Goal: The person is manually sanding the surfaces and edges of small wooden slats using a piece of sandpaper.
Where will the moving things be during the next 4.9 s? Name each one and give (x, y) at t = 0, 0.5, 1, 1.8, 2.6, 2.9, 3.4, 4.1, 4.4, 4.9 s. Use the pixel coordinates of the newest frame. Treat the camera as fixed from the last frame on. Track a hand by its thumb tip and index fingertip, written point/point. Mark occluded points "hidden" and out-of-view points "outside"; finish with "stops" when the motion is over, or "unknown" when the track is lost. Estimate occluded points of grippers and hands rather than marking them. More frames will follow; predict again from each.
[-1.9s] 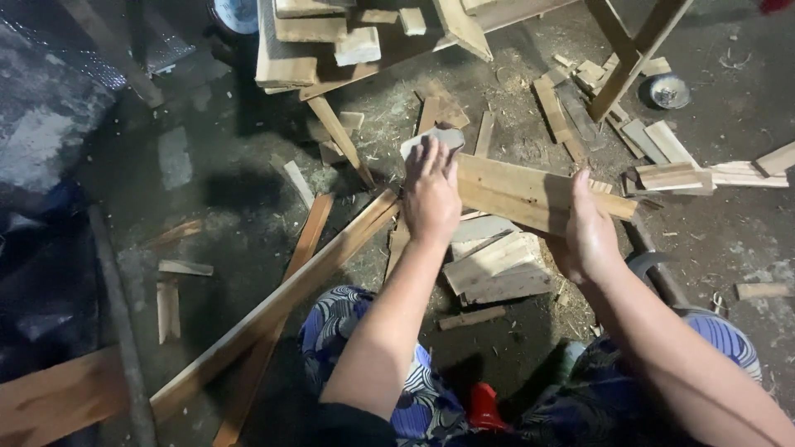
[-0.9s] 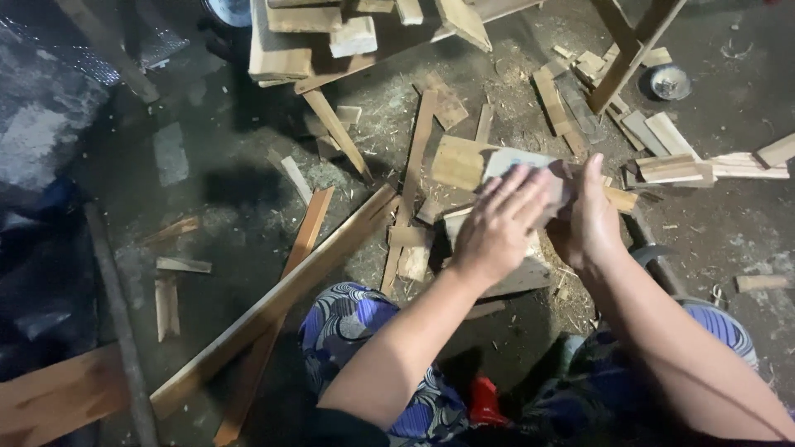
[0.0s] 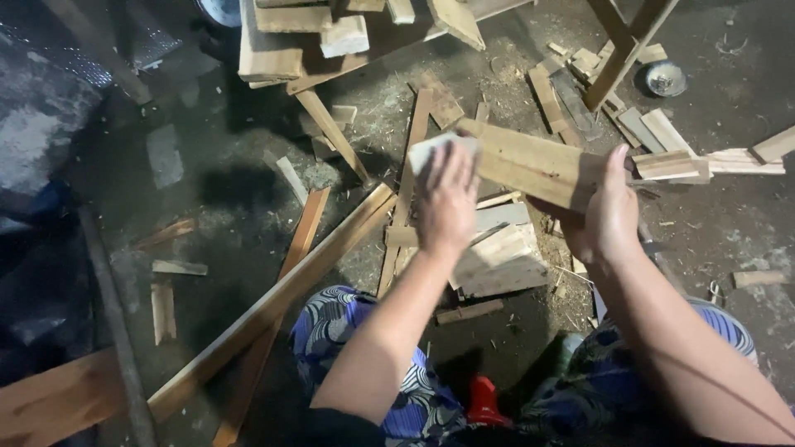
sandpaper sheet with red grit and white backing: (441, 158) (440, 146) (427, 165) (432, 185) (527, 200) (442, 149) (443, 158) (420, 174) (472, 169) (486, 207)
light wooden slat with a small knot: (529, 165) (530, 172) (495, 181) (479, 168) (493, 180) (527, 174) (514, 195) (522, 183) (515, 195) (499, 204)
left hand: (474, 167)/(464, 141) (463, 164)/(461, 143) (436, 163)/(439, 183) (446, 166)/(427, 161) (508, 222)/(555, 202) (448, 182)/(455, 151) (454, 189)/(454, 158) (421, 164)/(418, 184) (486, 238)/(478, 169) (495, 231)/(518, 190)
right hand: (625, 134)/(578, 156) (625, 152)/(593, 171) (532, 210)/(494, 183) (538, 201)/(563, 122) (579, 150)/(557, 165) (603, 136)/(587, 152) (585, 157)/(585, 174) (599, 153)/(572, 172) (569, 161)/(568, 182) (552, 166)/(538, 192)

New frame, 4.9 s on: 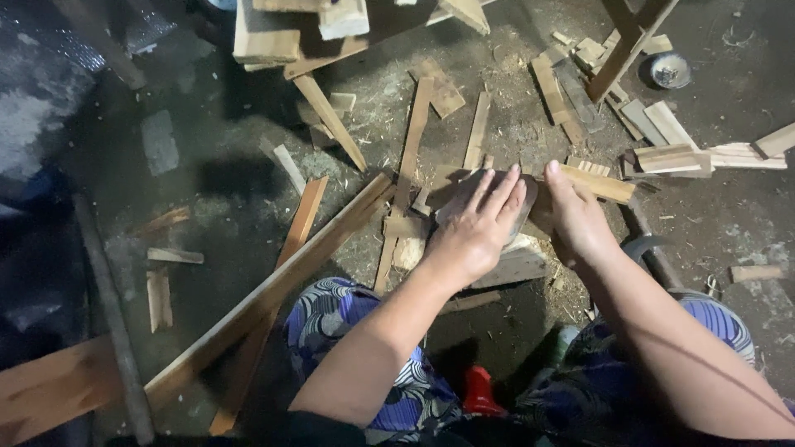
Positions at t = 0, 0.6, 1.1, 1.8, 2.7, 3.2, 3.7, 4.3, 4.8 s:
sandpaper sheet with red grit and white backing: (487, 201) (502, 193) (500, 200) (484, 180) (493, 195) (461, 185) (436, 171) (447, 178) (442, 170)
light wooden slat with a small knot: (499, 199) (505, 190) (521, 181) (526, 177) (504, 192) (516, 195) (520, 189) (525, 171) (529, 170)
left hand: (495, 225)/(520, 185) (500, 213)/(532, 177) (522, 212)/(538, 183) (501, 186)/(512, 158) (506, 198)/(525, 174) (492, 166)/(494, 181) (446, 190)/(456, 151) (472, 176)/(484, 150) (460, 182)/(465, 149)
right hand: (554, 160)/(539, 188) (569, 145)/(569, 166) (593, 141)/(589, 165) (600, 141)/(591, 163) (567, 162)/(566, 184) (568, 151)/(566, 175) (581, 142)/(577, 165) (617, 134)/(604, 156) (617, 134)/(600, 153)

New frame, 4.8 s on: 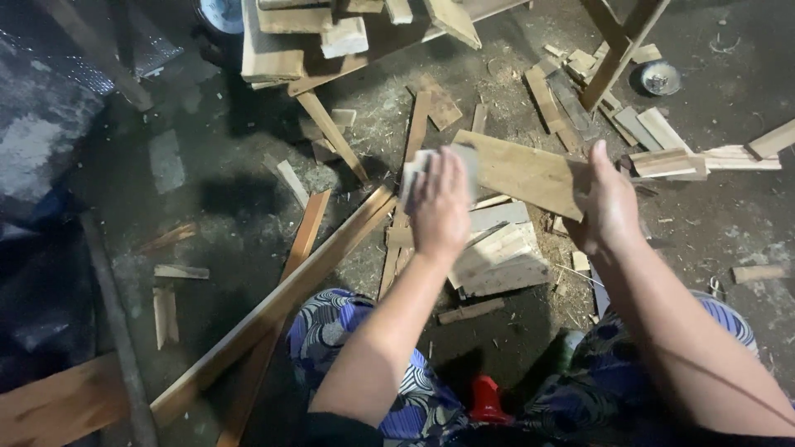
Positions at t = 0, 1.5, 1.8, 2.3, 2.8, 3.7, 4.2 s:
sandpaper sheet with red grit and white backing: (437, 176) (429, 177) (477, 205) (454, 176) (431, 179) (434, 188) (467, 202)
light wooden slat with a small knot: (522, 174) (515, 195) (506, 184) (497, 182) (511, 186) (521, 167) (491, 190)
left hand: (456, 188)/(459, 155) (447, 195)/(448, 159) (496, 213)/(515, 183) (464, 174)/(475, 150) (454, 171)/(441, 148) (447, 192)/(446, 161) (492, 215)/(487, 182)
right hand: (605, 135)/(591, 155) (539, 192)/(533, 176) (559, 161)/(542, 196) (551, 175)/(539, 191) (577, 156)/(553, 189) (598, 147)/(570, 157) (496, 199)/(503, 194)

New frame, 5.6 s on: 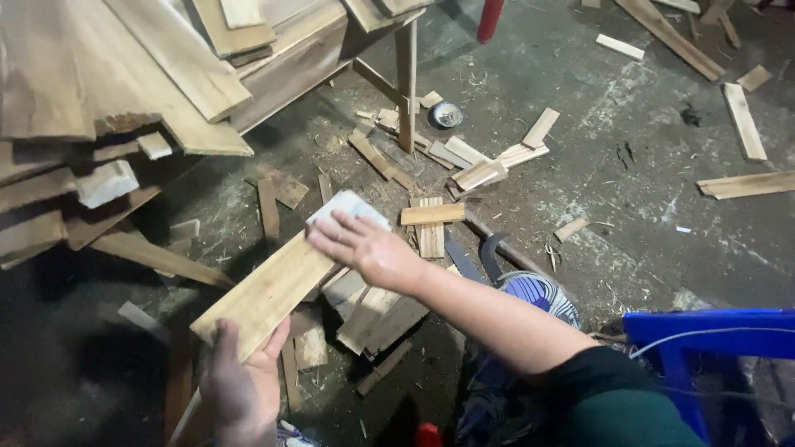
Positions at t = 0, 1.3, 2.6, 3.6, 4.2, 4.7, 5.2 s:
sandpaper sheet with red grit and white backing: (349, 219) (297, 250) (385, 223) (307, 256) (320, 223) (331, 213) (336, 209)
light wooden slat with a small knot: (273, 288) (280, 281) (328, 244) (296, 283) (279, 276) (275, 277) (304, 284)
left hand: (224, 323)/(238, 299) (236, 308)/(262, 294) (274, 328)/(252, 291) (284, 329)/(292, 331) (272, 324)/(272, 309) (272, 324)/(266, 308) (297, 340)/(298, 316)
right hand: (341, 255)/(311, 235) (305, 292)/(258, 282) (400, 218)/(390, 199) (321, 294)/(271, 297) (324, 255)/(282, 251) (349, 240)/(303, 232) (330, 236)/(309, 226)

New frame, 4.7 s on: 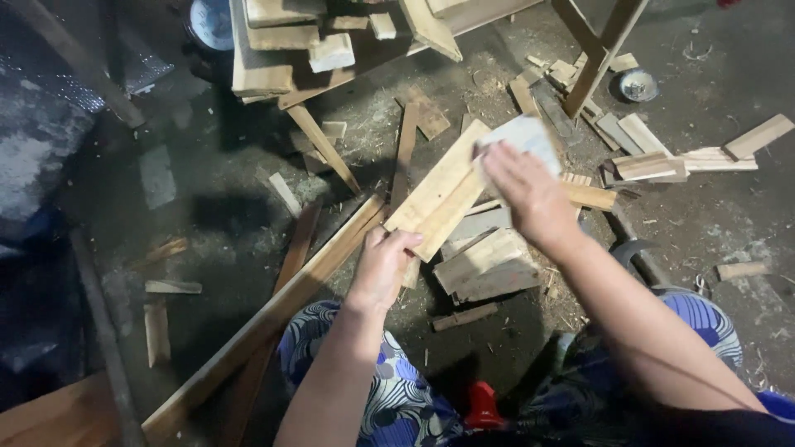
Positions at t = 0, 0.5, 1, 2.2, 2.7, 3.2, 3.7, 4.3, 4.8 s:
sandpaper sheet with red grit and white backing: (519, 149) (527, 147) (527, 144) (532, 138) (543, 134) (519, 148) (522, 136) (506, 160) (504, 132)
light wooden slat with a small knot: (448, 190) (466, 208) (461, 198) (454, 191) (466, 202) (461, 210) (459, 205) (452, 198) (461, 206)
left hand: (431, 231)/(427, 215) (442, 255)/(446, 235) (441, 231)/(439, 211) (418, 221)/(414, 208) (428, 226)/(436, 229) (444, 241)/(437, 247) (437, 228)/(437, 243) (434, 229)/(442, 238) (447, 227)/(449, 229)
right hand: (521, 184)/(485, 158) (505, 173)/(492, 155) (503, 175)/(486, 154) (531, 166)/(503, 140) (533, 163)/(515, 135) (514, 181)/(487, 156) (520, 172)/(495, 146) (503, 203)/(474, 179) (515, 172)/(496, 141)

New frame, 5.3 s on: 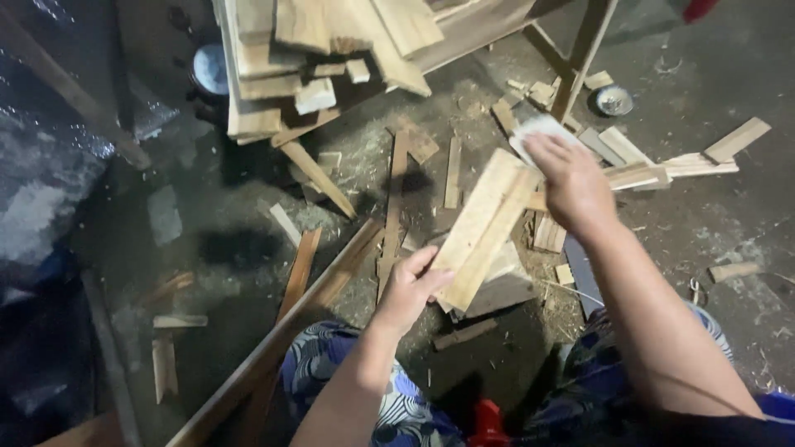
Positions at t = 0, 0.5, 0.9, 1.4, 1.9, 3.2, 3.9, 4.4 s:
sandpaper sheet with red grit and white backing: (542, 139) (521, 204) (507, 249) (521, 229) (535, 209) (527, 191) (535, 141) (504, 162)
light wooden slat with a small knot: (483, 230) (534, 69) outside hidden hidden hidden hidden hidden
pale wooden slat: (479, 274) (479, 274) (479, 274) (479, 274) (490, 260) (479, 235) (476, 213) (458, 220)
left hand: (456, 273)/(452, 259) (522, 118)/(520, 107) (499, 17)/(502, 18) (453, 205)/(446, 205) (448, 277)/(441, 274) (464, 249)/(458, 241) (439, 265)/(445, 224) (456, 273)/(449, 222)
right hand: (559, 166)/(524, 143) (539, 249)/(517, 253) (548, 258)/(516, 256) (589, 213)/(570, 211) (581, 215)/(542, 207) (562, 205)/(538, 195) (532, 171)/(500, 152) (504, 198)/(466, 181)

